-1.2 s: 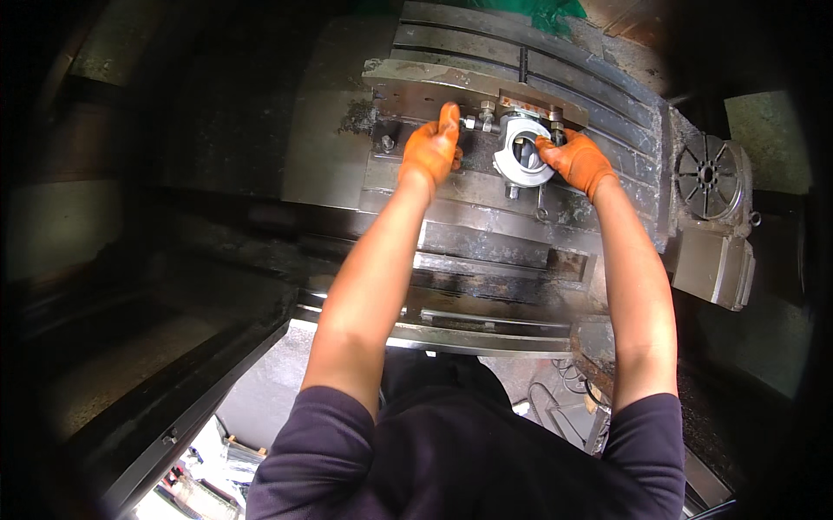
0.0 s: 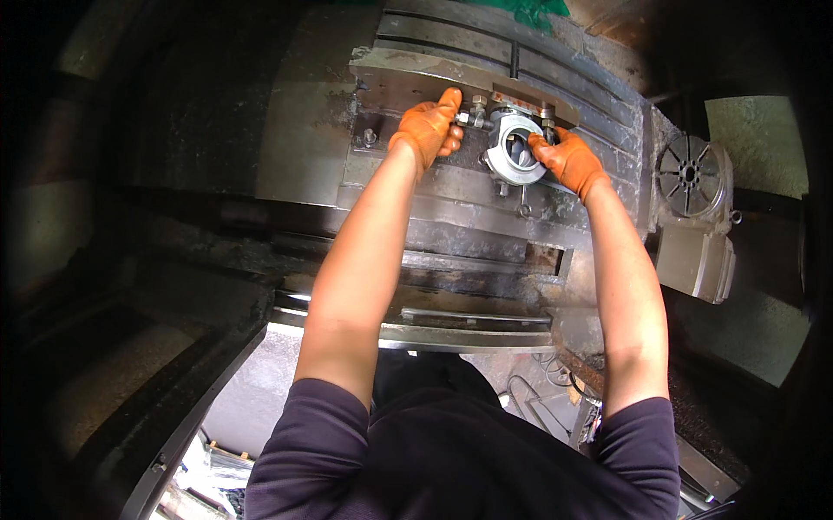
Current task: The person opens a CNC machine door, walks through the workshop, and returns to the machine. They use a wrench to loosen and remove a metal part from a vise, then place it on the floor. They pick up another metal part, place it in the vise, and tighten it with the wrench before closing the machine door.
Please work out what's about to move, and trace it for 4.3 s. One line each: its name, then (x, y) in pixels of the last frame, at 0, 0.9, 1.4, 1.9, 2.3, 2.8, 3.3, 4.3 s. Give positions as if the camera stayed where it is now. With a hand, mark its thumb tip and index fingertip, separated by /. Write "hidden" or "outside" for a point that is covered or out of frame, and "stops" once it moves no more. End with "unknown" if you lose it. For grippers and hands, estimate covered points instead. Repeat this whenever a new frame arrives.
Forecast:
sliding machine door with steel handle: (150, 409) (150, 409) (150, 409) (150, 409) (150, 409) (150, 409) (190, 383) (121, 445)
left hand: (466, 104)/(464, 110) (471, 96)/(471, 134) (464, 99)/(464, 128) (454, 108)/(459, 123) (426, 161)/(421, 164) (273, 369)/(277, 377) (196, 321)/(203, 316) (148, 341)/(150, 323)
right hand: (531, 137)/(546, 134) (533, 136)/(546, 134) (527, 138)/(539, 135) (520, 138)/(542, 133) (537, 148)/(560, 138) (537, 384)/(538, 382) (583, 400)/(590, 398) (605, 422)/(621, 426)

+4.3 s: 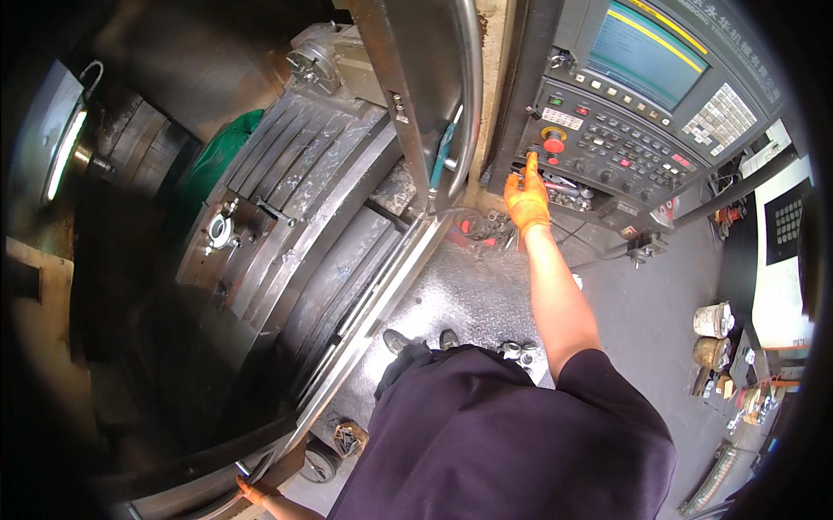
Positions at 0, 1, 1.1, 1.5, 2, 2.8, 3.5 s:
sliding machine door with steel handle: (182, 481) (141, 503) (143, 504) (121, 490) (102, 466) (204, 424) (199, 473)
sliding machine door with steel handle: (423, 97) (417, 51) (398, 69) (303, 173) (253, 238) (286, 254) (245, 280)
left hand: (235, 476)/(237, 471) (223, 483)/(234, 484) (228, 480)/(235, 477) (276, 426)/(277, 427) (302, 420)/(297, 423) (291, 400)/(289, 406) (289, 404)/(292, 409)
right hand: (513, 176)/(534, 151) (458, 123)/(463, 116) (445, 134)/(452, 133) (363, 254)/(373, 256) (321, 349)/(320, 346) (290, 372)/(291, 355) (297, 344)/(304, 326)

